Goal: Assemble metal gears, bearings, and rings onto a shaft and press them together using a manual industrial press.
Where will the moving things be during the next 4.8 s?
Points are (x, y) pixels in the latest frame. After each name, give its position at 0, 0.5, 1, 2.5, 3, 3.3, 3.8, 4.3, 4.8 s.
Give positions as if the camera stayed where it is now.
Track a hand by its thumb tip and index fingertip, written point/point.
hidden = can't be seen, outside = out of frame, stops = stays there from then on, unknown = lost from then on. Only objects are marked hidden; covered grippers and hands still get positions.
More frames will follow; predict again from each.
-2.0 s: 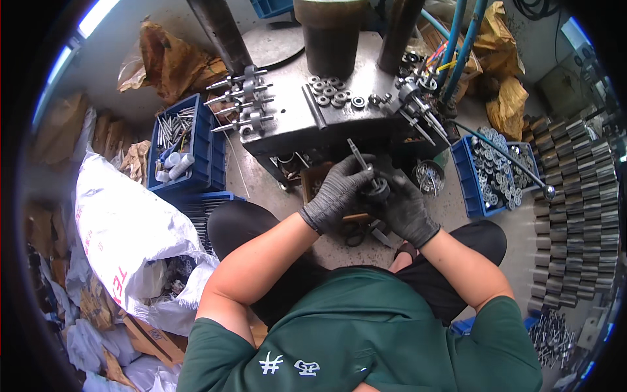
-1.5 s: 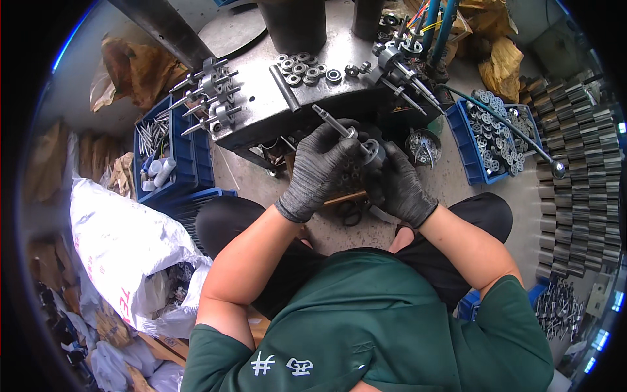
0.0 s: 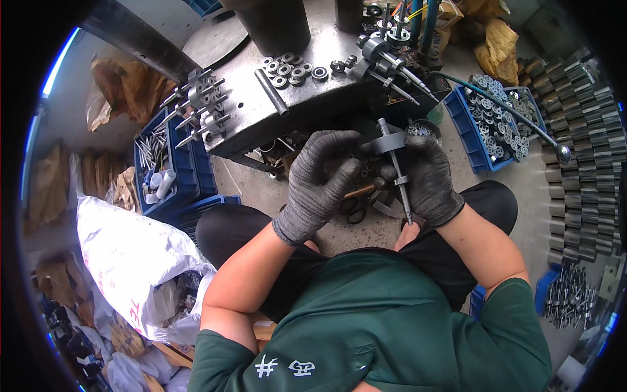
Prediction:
steel shaft assembly with gear and ring: (395, 165) (388, 176) (377, 178) (383, 181) (284, 151) (278, 142) (295, 158) (322, 165) (319, 171)
dark metal tube: (271, 91) (271, 91) (271, 91) (271, 91) (271, 91) (273, 80) (377, 113) (385, 109) (346, 140)
left hand: (356, 167)/(353, 141) (369, 177)/(366, 150) (371, 176)/(365, 153) (375, 179)/(369, 146) (247, 130)/(273, 113) (230, 122)/(259, 109) (258, 122)/(288, 125) (290, 123)/(331, 126) (295, 125)/(325, 128)
right hand: (415, 138)/(379, 127) (408, 148)/(366, 137) (396, 151)/(368, 148) (401, 149)/(369, 153) (322, 120)/(319, 127) (290, 116)/(285, 90) (370, 128)/(350, 91) (376, 135)/(379, 88) (360, 138)/(331, 124)

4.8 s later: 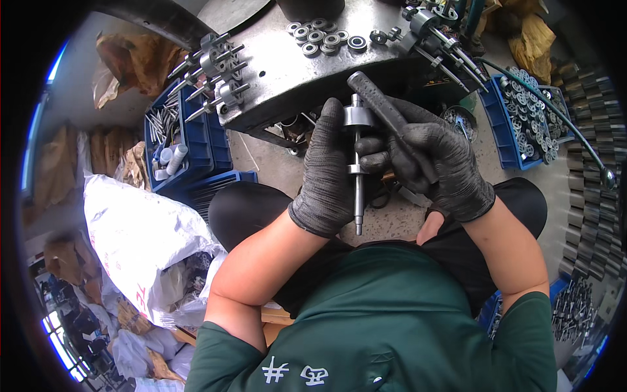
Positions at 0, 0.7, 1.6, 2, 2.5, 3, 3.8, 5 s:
steel shaft assembly with gear and ring: (358, 157) (359, 161) (371, 172) (365, 169) (254, 104) (212, 76) (218, 69) (209, 101)
dark metal tube: (394, 123) (380, 121) (409, 102) (422, 110) (463, 118) (448, 118) (421, 130) (300, 80)
left hand: (331, 99)/(368, 107) (320, 104)/(362, 119) (343, 116)/(388, 131) (342, 121)/(379, 126) (266, 120)/(258, 83) (227, 93)/(223, 68) (235, 62)/(209, 77) (243, 197)/(241, 194)
right hand: (413, 123)/(374, 102) (394, 148)/(381, 98) (381, 136)/(389, 93) (417, 97)/(405, 96) (466, 103)/(439, 98) (448, 105)/(425, 99) (413, 114)/(399, 114) (310, 94)/(297, 76)

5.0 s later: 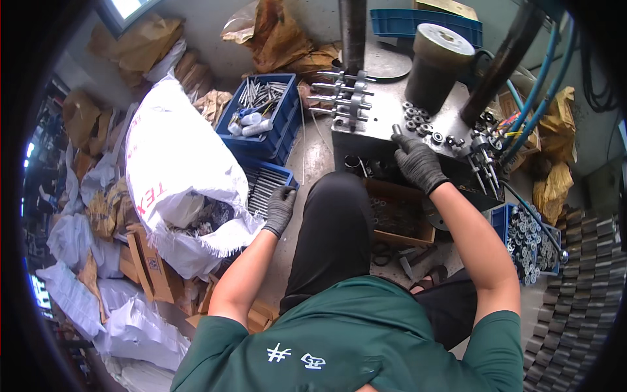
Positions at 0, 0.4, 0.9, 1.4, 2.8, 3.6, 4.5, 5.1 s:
dark metal tube: (400, 138) (406, 121) (401, 124) stops
plain steel shaft: hidden hidden hidden hidden (451, 172) (456, 209) (451, 203) (463, 197)
small metal ring: hidden hidden hidden hidden (471, 176) (476, 186) (463, 193) (463, 198)
left hand: (293, 190)/(291, 188) (279, 201)/(275, 199) (253, 222)/(248, 214) (256, 218)/(255, 213) (447, 186)/(451, 183) (446, 223)/(450, 220) (438, 224)/(442, 215) (435, 219)/(440, 205)
right hand: (400, 150)/(396, 135) (403, 125)/(406, 117) (436, 245)/(433, 236) (433, 225)/(430, 213) (476, 183)/(472, 167) (479, 193)/(480, 177) (469, 185)/(462, 178) (475, 205)/(467, 193)

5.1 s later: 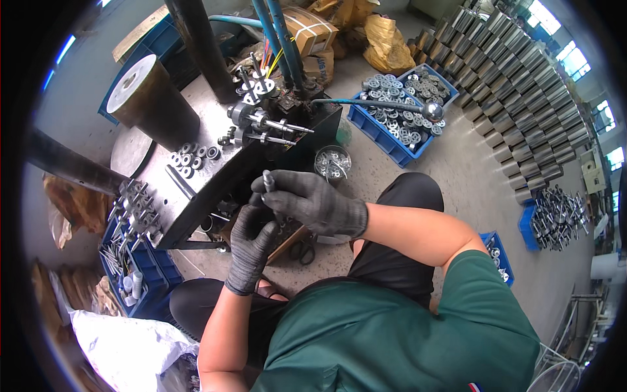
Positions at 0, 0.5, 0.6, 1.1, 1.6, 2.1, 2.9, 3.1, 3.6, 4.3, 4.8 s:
plain steel shaft: (267, 186) hidden hidden hidden hidden hidden hidden hidden (297, 212) (231, 212) (222, 201)
small metal ring: (268, 188) hidden hidden hidden hidden hidden hidden hidden hidden (225, 208) (211, 193)
round slotted metal gear: hidden hidden hidden hidden hidden hidden (381, 117) (383, 140) (294, 183) (296, 162) (261, 165)
left hand: (275, 224)/(268, 207) (303, 244)/(299, 230) (304, 244)/(297, 236) (304, 251)/(299, 239) (318, 244)/(313, 233) (303, 253)/(297, 243) (302, 252)/(297, 242) (307, 248)/(301, 243) (313, 234)/(310, 216) (251, 217)/(251, 212) (230, 201)/(234, 195)
right hand: (269, 199)/(256, 192) (409, 144)/(411, 140) (406, 130)/(408, 132) (386, 107)/(387, 107) (401, 98)/(402, 92) (382, 118)/(382, 113) (385, 123)/(393, 117) (379, 152)/(381, 130) (294, 210)/(280, 178) (297, 179)/(288, 142) (268, 182)/(256, 146)

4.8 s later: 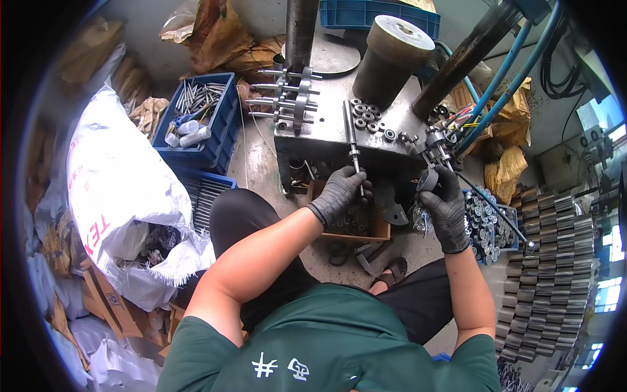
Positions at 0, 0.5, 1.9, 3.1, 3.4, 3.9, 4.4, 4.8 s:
dark metal tube: (349, 122) (350, 123) (353, 104) outside outside outside outside outside
plain steel shaft: (357, 167) (357, 161) (357, 160) (399, 9) (398, 11) (399, 2) (403, 2) (405, 0)
small metal ring: (355, 153) (355, 148) (357, 145) outside outside outside outside outside
round slotted metal gear: (427, 181) (421, 39) (406, 29) stops
blue press lever with ball knob: (497, 206) (497, 206) (495, 206) (504, 167) (504, 190) (492, 200) (485, 207) (484, 211)
left hand: (365, 174)/(366, 172) (366, 169)/(365, 163) (359, 159)/(359, 137) (408, 2)/outside (407, 3)/outside (405, 6)/(401, 4) (409, 6)/(403, 7) (411, 6)/(406, 9)
right hand: (423, 195)/(434, 167) (419, 46)/(428, 31) (510, 229)/(511, 222) (528, 137)/(527, 134) (526, 181)/(530, 167) (499, 230)/(498, 210) (495, 246)/(494, 229) (493, 251)/(493, 236)

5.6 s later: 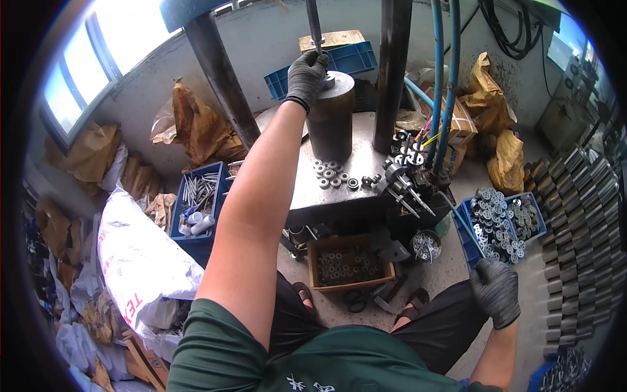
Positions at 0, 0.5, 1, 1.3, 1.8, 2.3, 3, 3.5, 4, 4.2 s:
dark metal tube: (313, 20) (314, 28) (313, 32) (317, 35) (317, 45) stops
blue press lever with ball knob: (466, 229) (469, 230) (480, 183) (482, 180) (467, 231) (469, 226) (471, 227) (471, 222) (471, 226) (471, 220)
left hand: (326, 56)/(324, 56) (326, 59)/(328, 60) (324, 57)/(322, 55) (321, 52)/(320, 49) (315, 48)/(319, 50) (318, 49)/(324, 55) stops
right hand: (476, 272)/(479, 273) (478, 271)/(481, 270) (509, 139)/(508, 128) (508, 138)/(506, 122) (475, 280)/(475, 277) (487, 264)/(483, 252) (484, 267)/(480, 259) (486, 262)/(481, 253) (486, 268)/(481, 260) (489, 256)/(484, 245)

